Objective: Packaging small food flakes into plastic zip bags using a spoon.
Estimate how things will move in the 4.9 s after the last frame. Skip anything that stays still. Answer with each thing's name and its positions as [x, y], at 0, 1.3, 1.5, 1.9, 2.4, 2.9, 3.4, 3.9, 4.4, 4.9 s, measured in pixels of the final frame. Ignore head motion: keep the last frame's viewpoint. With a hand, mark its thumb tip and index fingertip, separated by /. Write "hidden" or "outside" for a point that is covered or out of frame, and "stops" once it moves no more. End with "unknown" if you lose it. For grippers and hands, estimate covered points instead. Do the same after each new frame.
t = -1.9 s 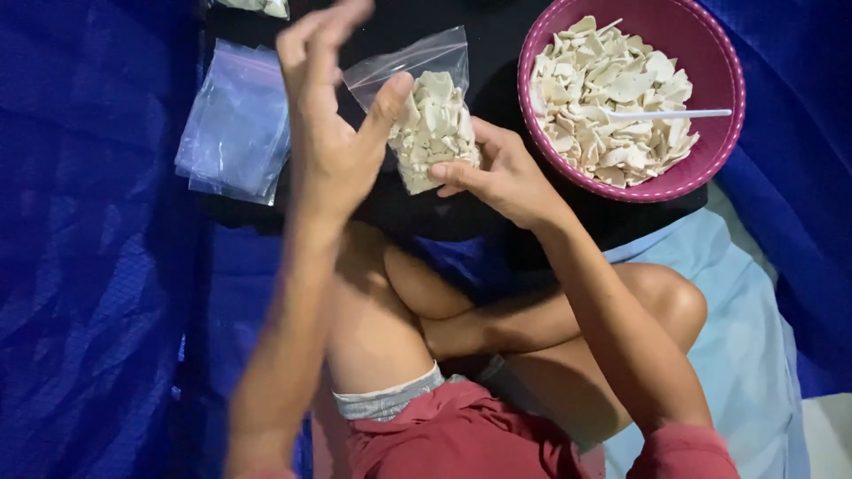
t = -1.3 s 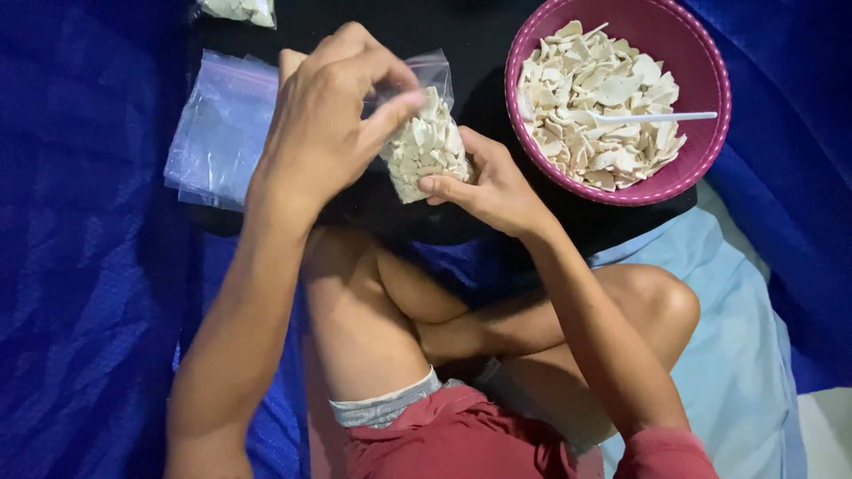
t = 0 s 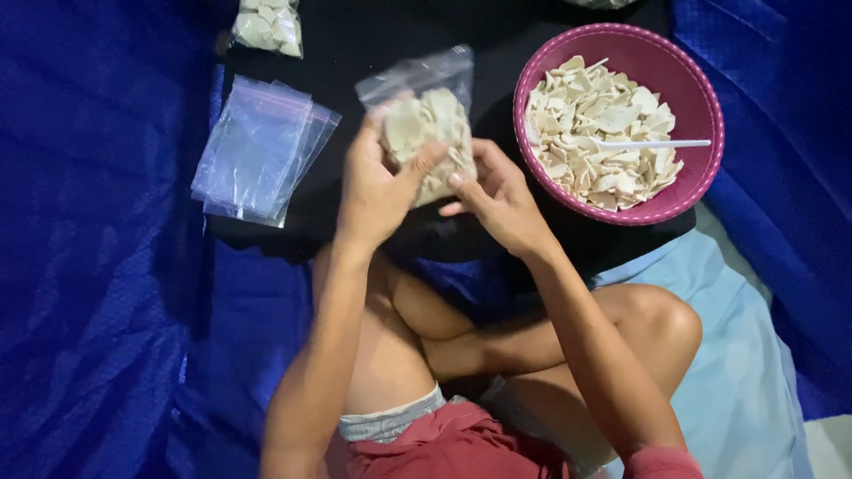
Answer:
clear zip bag of small flakes: [423, 129] [413, 171] [405, 175] [422, 202] [420, 198] [427, 197] [439, 211] [449, 214] [456, 202] [453, 174]
left hand: [454, 147]/[419, 104] [397, 158]/[383, 157] [396, 160]/[365, 145] [409, 188]/[395, 175] [422, 197]/[419, 188] [429, 199]/[425, 171] [442, 211]/[437, 177] [454, 225]/[443, 175] [465, 218]/[464, 188] [472, 200]/[463, 180]
right hand: [452, 178]/[448, 144] [464, 155]/[470, 122] [457, 164]/[455, 150] [456, 158]/[451, 158] [455, 156]/[447, 151] [453, 155]/[439, 143] [448, 160]/[435, 157] [465, 163]/[452, 169] [465, 163]/[461, 173] [546, 105]/[528, 89]

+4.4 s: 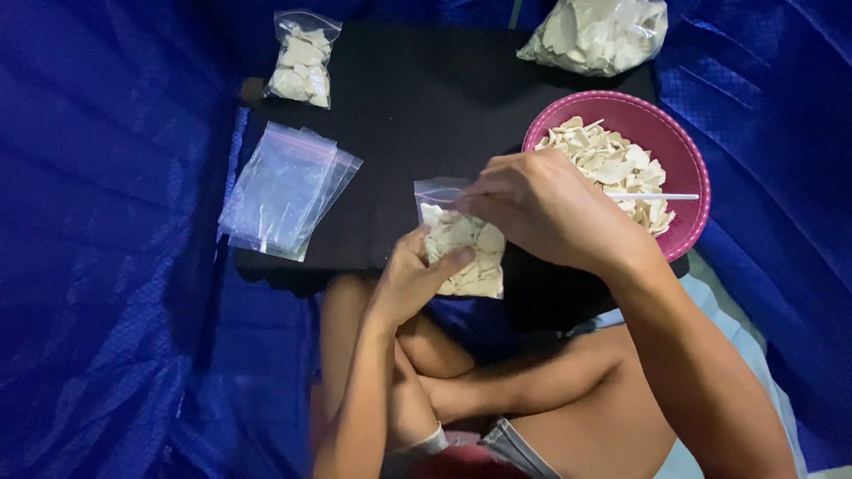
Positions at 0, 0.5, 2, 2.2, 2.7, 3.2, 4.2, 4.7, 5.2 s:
clear zip bag of small flakes: [461, 242] [457, 216] [478, 196] [477, 194] [475, 193] [478, 190] [424, 162] [436, 183] [437, 195]
white plastic spoon: [635, 197] [635, 197] [624, 197] [664, 188] [604, 193] [728, 222] [627, 220] stops
left hand: [467, 256]/[467, 229] [474, 240]/[465, 221] [496, 222]/[483, 199] [495, 221]/[486, 200] [492, 218]/[482, 197] [494, 213]/[483, 203] [434, 177]/[437, 173] [447, 164]/[423, 117] [435, 171]/[423, 166]
right hand: [472, 209]/[468, 217] [544, 162]/[529, 148] [653, 223]/[652, 232] [698, 206]/[706, 227] [627, 227]/[629, 222] [782, 242]/[784, 259] [473, 227]/[509, 142] [432, 224]/[434, 186] [434, 227]/[436, 197]

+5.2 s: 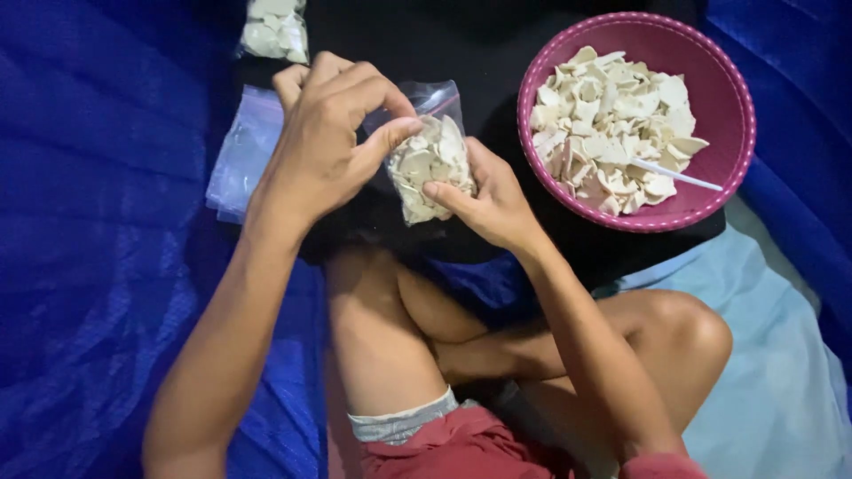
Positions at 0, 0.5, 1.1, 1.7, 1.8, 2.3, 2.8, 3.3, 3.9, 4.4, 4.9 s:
clear zip bag of small flakes: [429, 156] [426, 161] [418, 176] [416, 183] [416, 187] [418, 164] [371, 116] [399, 170] [384, 191] [403, 212] [412, 212]
left hand: [421, 129]/[406, 124] [411, 125]/[403, 122] [413, 150]/[401, 144] [395, 154]/[395, 168] [392, 165]/[395, 168] [352, 120]/[346, 82] [400, 161]/[368, 136] [352, 182]/[369, 162] [342, 177]/[334, 175] [379, 211]/[372, 191] [411, 210]/[417, 207]
right hand: [431, 192]/[432, 158] [435, 193]/[430, 168] [426, 201]/[423, 184] [424, 205]/[420, 175] [423, 206]/[420, 175] [429, 186]/[422, 173] [420, 179]/[440, 107] [416, 174]/[419, 118] [440, 168]/[425, 156] [430, 161]/[420, 153] [431, 161]/[416, 148]

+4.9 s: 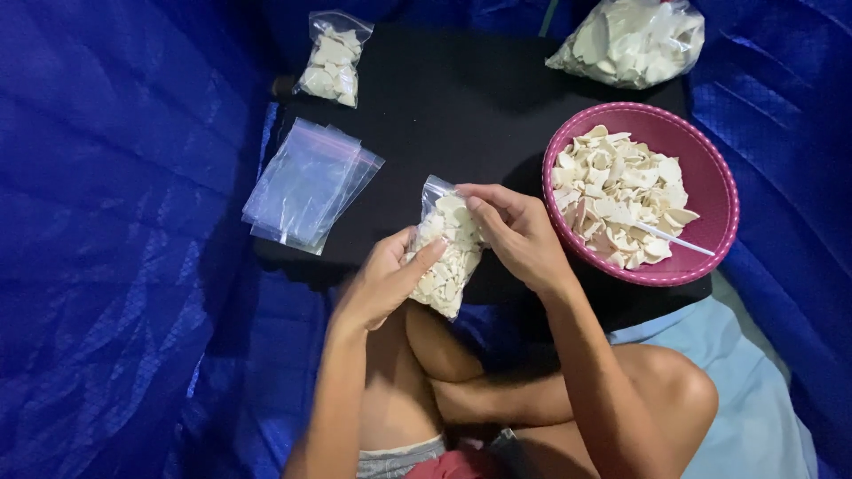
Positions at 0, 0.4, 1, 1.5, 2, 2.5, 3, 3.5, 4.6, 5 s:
clear zip bag of small flakes: [447, 246] [452, 251] [444, 237] [429, 187] [459, 190] [463, 185] [461, 182] [475, 185] [465, 157] [440, 129]
left hand: [449, 244]/[451, 243] [462, 265]/[454, 240] [462, 252]/[453, 240] [450, 213]/[431, 178] [461, 169]/[450, 143] [446, 178]/[409, 114] [462, 229]/[449, 196] [454, 241]/[447, 217] [426, 197]/[420, 180] [394, 150]/[387, 124]
right hand: [473, 204]/[459, 192] [467, 208]/[453, 196] [505, 185]/[483, 167] [461, 236]/[466, 188] [466, 240]/[465, 215] [470, 236]/[468, 207] [466, 234]/[470, 205] [468, 230]/[476, 195] [464, 189]/[474, 156] [440, 160]/[450, 129]

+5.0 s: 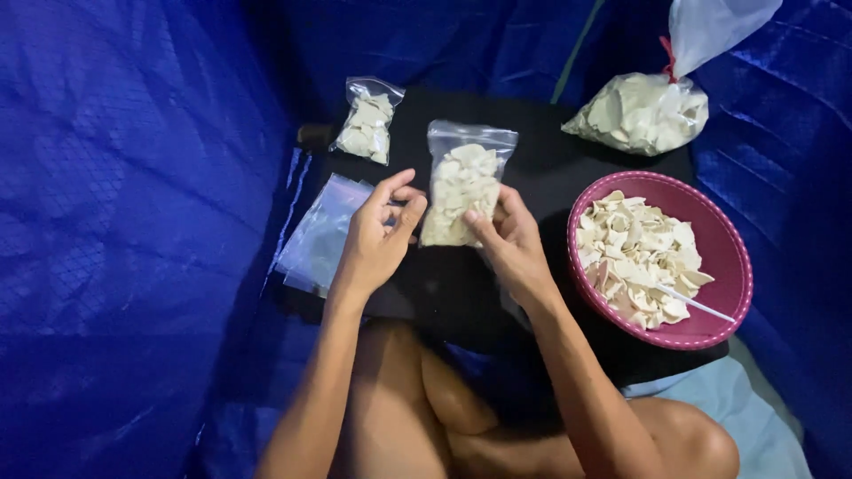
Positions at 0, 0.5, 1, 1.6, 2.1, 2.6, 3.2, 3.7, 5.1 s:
clear zip bag of small flakes: [465, 184] [451, 147] [419, 129] stops
left hand: [422, 203]/[413, 176] [416, 178]/[401, 147] [377, 154]/[344, 117] [377, 146]/[339, 115] [371, 147]/[342, 117] [362, 144]/[342, 117] [361, 143]/[343, 120] [364, 139]/[330, 113] [451, 298]/[465, 290]
right hand: [465, 213]/[473, 183] [440, 178]/[455, 148] [412, 144]/[436, 126] [422, 139]/[450, 114] [402, 168]/[420, 127] [409, 167]/[421, 133] [413, 165]/[425, 133] [415, 192]/[457, 136] [484, 333]/[464, 305]

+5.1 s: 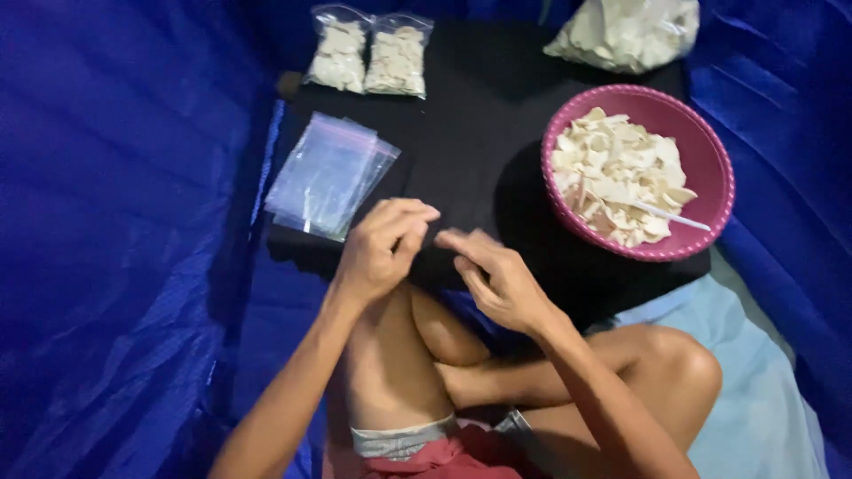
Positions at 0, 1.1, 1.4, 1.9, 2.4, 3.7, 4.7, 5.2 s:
stack of empty zip bags: [329, 176] [297, 182] [281, 184] [239, 153] [270, 146] [291, 170] [301, 185] [289, 193]
left hand: [424, 226]/[438, 219] [340, 186]/[260, 152] [310, 181]/[239, 147] [241, 134]/[183, 111] [265, 124]/[214, 103] [321, 196]/[236, 122] [333, 209]/[262, 155] [295, 256]/[294, 243]
right hand: [459, 259]/[438, 233] [423, 224]/[430, 187] [365, 232]/[369, 188] [281, 271]/[285, 236] [369, 230]/[355, 207] [365, 207]/[345, 194] [360, 197]/[366, 158] [324, 230]/[313, 212]

